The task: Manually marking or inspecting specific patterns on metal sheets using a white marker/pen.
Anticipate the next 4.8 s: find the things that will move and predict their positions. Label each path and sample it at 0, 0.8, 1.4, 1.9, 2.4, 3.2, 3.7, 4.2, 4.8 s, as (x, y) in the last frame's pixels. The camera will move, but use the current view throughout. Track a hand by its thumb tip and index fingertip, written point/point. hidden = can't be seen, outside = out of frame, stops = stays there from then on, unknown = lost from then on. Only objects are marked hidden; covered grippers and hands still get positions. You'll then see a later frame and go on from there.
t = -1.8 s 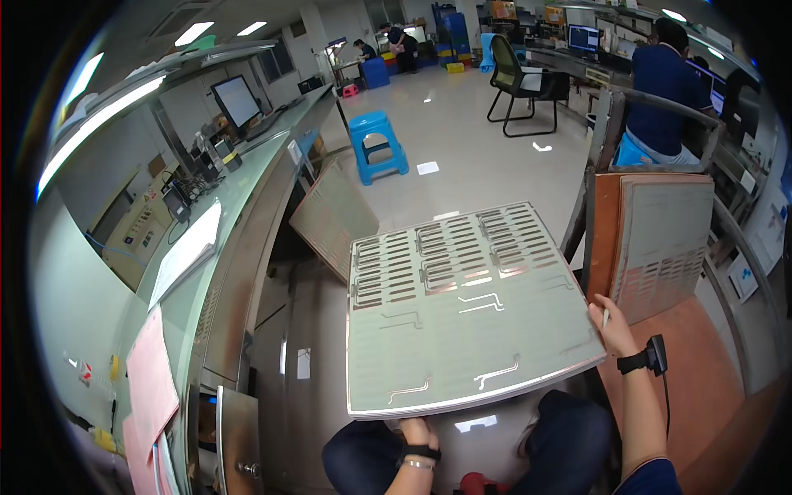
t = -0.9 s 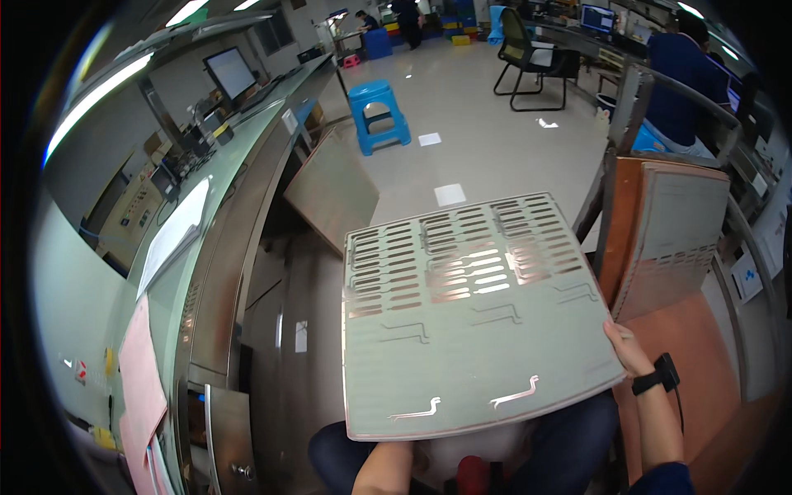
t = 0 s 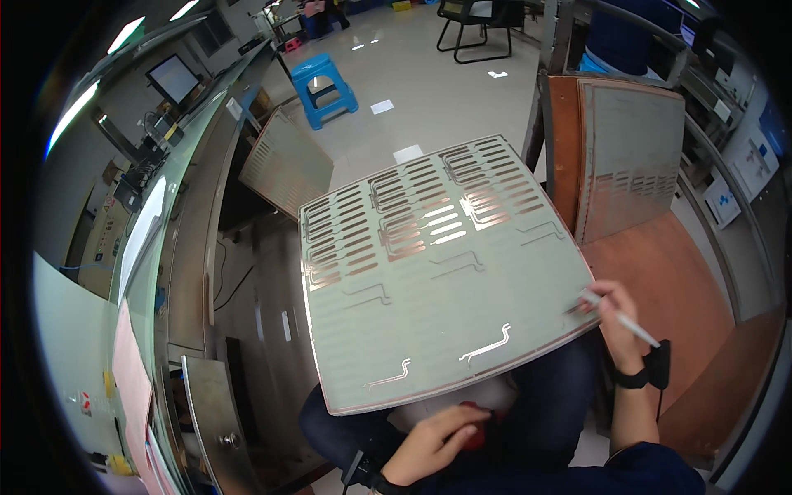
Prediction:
white pen-shaped knife: (621, 319) (536, 374) (531, 378) (529, 379) (535, 366) (491, 372) stops
left hand: (477, 432)/(487, 414) (484, 391)/(502, 367) (482, 389)/(501, 364) (483, 386)/(497, 364) (484, 383)/(498, 360) (453, 377)/(460, 358) stops
right hand: (599, 299)/(586, 290) (514, 369)/(507, 352) (508, 367)/(505, 352) (506, 367)/(503, 351) (511, 359)/(506, 344) (477, 364)/(465, 352) (477, 366)/(465, 351) (475, 360)/(465, 351) (473, 360)/(465, 349)

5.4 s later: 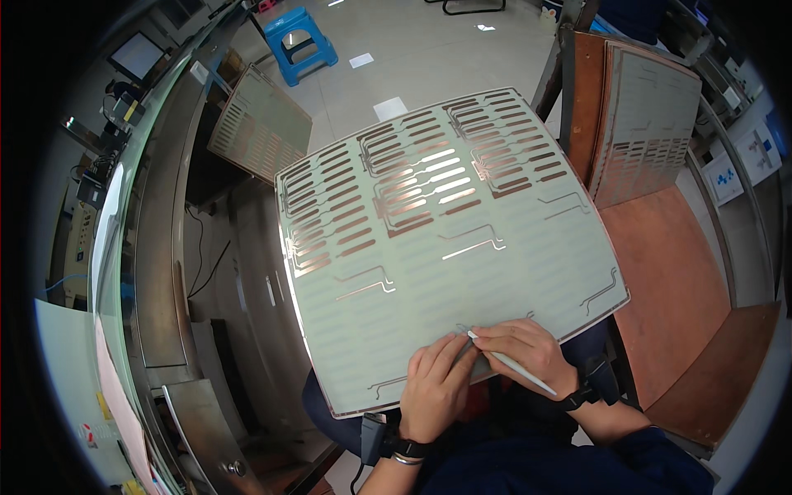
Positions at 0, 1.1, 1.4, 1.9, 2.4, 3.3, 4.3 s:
white pen-shaped knife: (511, 363) (511, 361) (511, 360) (513, 354) (465, 436) (420, 393) (596, 261)
left hand: (465, 369)/(474, 347) (463, 367)/(473, 345) (464, 369)/(474, 344) (467, 367)/(473, 348) (298, 356)/(301, 341) (314, 356)/(314, 337) (293, 293)/(291, 301)
right hand: (491, 350)/(483, 342) (492, 349)/(482, 339) (492, 350)/(481, 339) (490, 349)/(484, 330) (444, 453)/(417, 445) (415, 392)/(389, 385) (592, 252)/(596, 228)

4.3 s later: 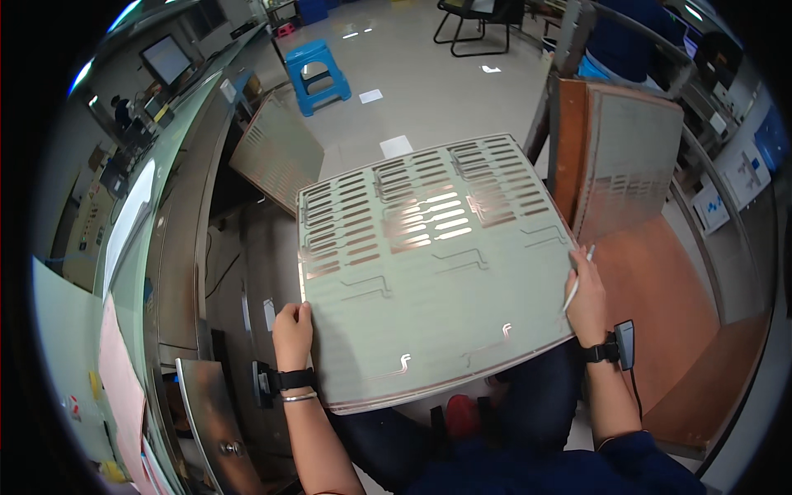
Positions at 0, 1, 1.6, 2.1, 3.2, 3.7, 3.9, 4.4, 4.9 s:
pale green panel with copper patterns: (437, 265) (436, 278) (455, 300) (436, 320) (426, 311) (433, 317) (438, 316) (457, 331) (491, 292)
white pen-shaped knife: (577, 282) (619, 280) (614, 303) (549, 358) (538, 361) (602, 260) (608, 255) (707, 180) (682, 235)
left hand: (305, 302)/(302, 310) (296, 374)/(309, 380) (297, 366)/(309, 378) (293, 376)/(305, 387) (289, 386)/(301, 396) (304, 382)/(312, 390) (301, 375)/(309, 384) (295, 323)/(283, 318) (333, 317)/(330, 291)
right hand: (574, 275)/(576, 253) (604, 267)/(598, 254) (606, 296)/(605, 281) (538, 350)/(533, 329) (524, 354)/(518, 337) (588, 242)/(581, 230) (593, 235)/(580, 228) (709, 203)/(708, 174) (650, 215)/(634, 188)

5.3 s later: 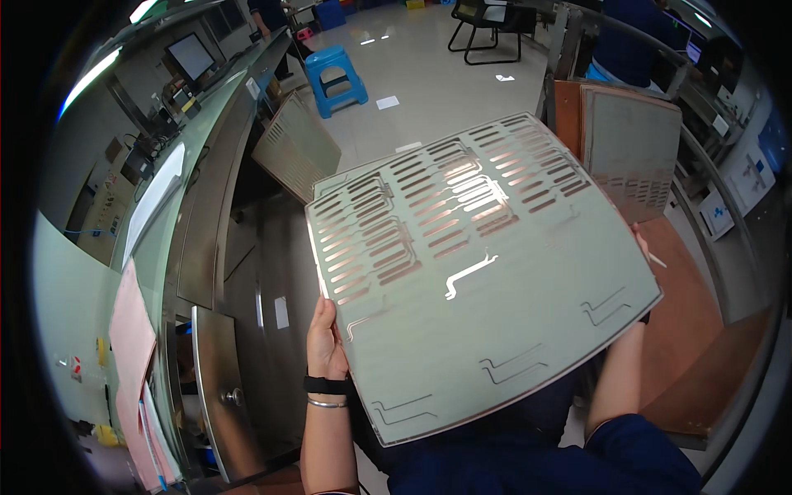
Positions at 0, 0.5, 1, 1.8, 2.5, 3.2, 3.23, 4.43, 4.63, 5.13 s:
pale green panel with copper patterns: (470, 270) (455, 276) stops
white pen-shaped knife: (655, 259) (649, 283) (536, 366) (533, 371) (514, 364) (516, 364) (514, 363) (510, 338) (520, 330) (531, 323)
left hand: (328, 299)/(340, 284) (324, 296)/(333, 287) (317, 300)/(325, 295) stops
right hand: (628, 225)/(608, 209) (645, 273)/(634, 255) (517, 362)/(514, 349) (516, 367)/(508, 354) (504, 366)/(492, 348) (504, 363)/(492, 347) (504, 362)/(492, 346) (498, 331)/(488, 320) (499, 326)/(492, 314) (510, 313)/(509, 301)

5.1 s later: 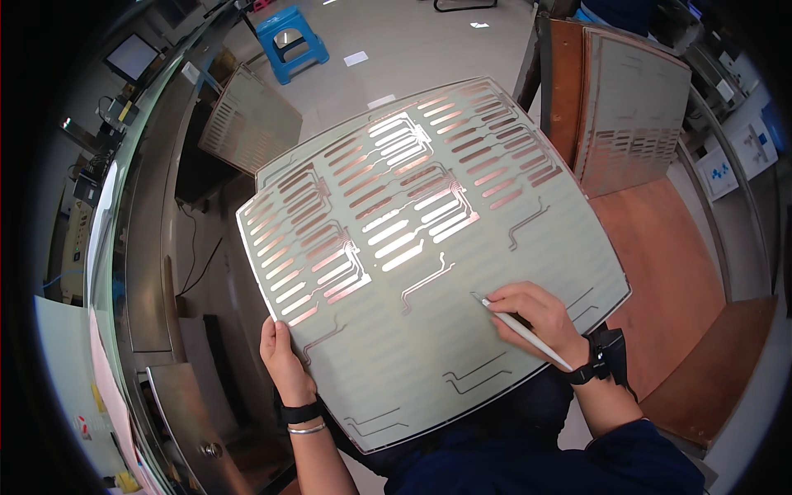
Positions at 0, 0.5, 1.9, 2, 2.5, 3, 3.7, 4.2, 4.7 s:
white pen-shaped knife: (525, 333) (524, 330) (534, 318) (531, 326) (523, 327) (524, 329) (556, 304) (548, 343) (547, 341)
right hand: (498, 319)/(498, 307) (500, 317)/(499, 305) (506, 302)/(509, 288) (505, 310)/(505, 296) (498, 315)/(497, 304) (498, 315)/(496, 305) (521, 298)/(517, 287) (529, 330)/(530, 321) (527, 326)/(529, 319)

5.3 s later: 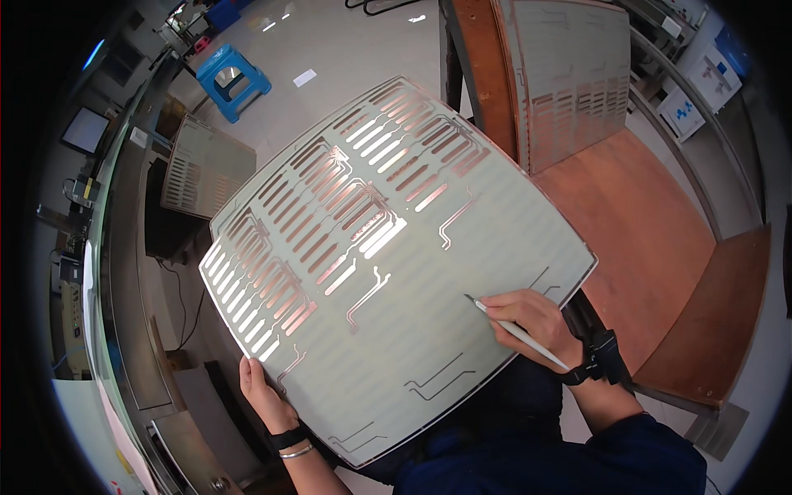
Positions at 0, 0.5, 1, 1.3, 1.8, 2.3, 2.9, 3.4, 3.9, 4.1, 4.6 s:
pale green panel with copper patterns: (386, 269) (386, 269) (386, 269) (385, 269) (385, 269) (376, 268) (387, 259) (371, 262) (376, 265) stops
white pen-shaped knife: (520, 333) (518, 330) (516, 326) (508, 338) (502, 338) (478, 258) (605, 261) (579, 293) (557, 327) stops
right hand: (498, 318)/(495, 312) (496, 316)/(495, 309) (496, 317)/(493, 305) (485, 327)/(478, 318) (480, 327)/(474, 315) (474, 239)/(470, 207) (596, 241)/(594, 223) (561, 273)/(564, 263) (534, 315)/(536, 303) (529, 323)/(531, 311) (528, 320)/(532, 308)

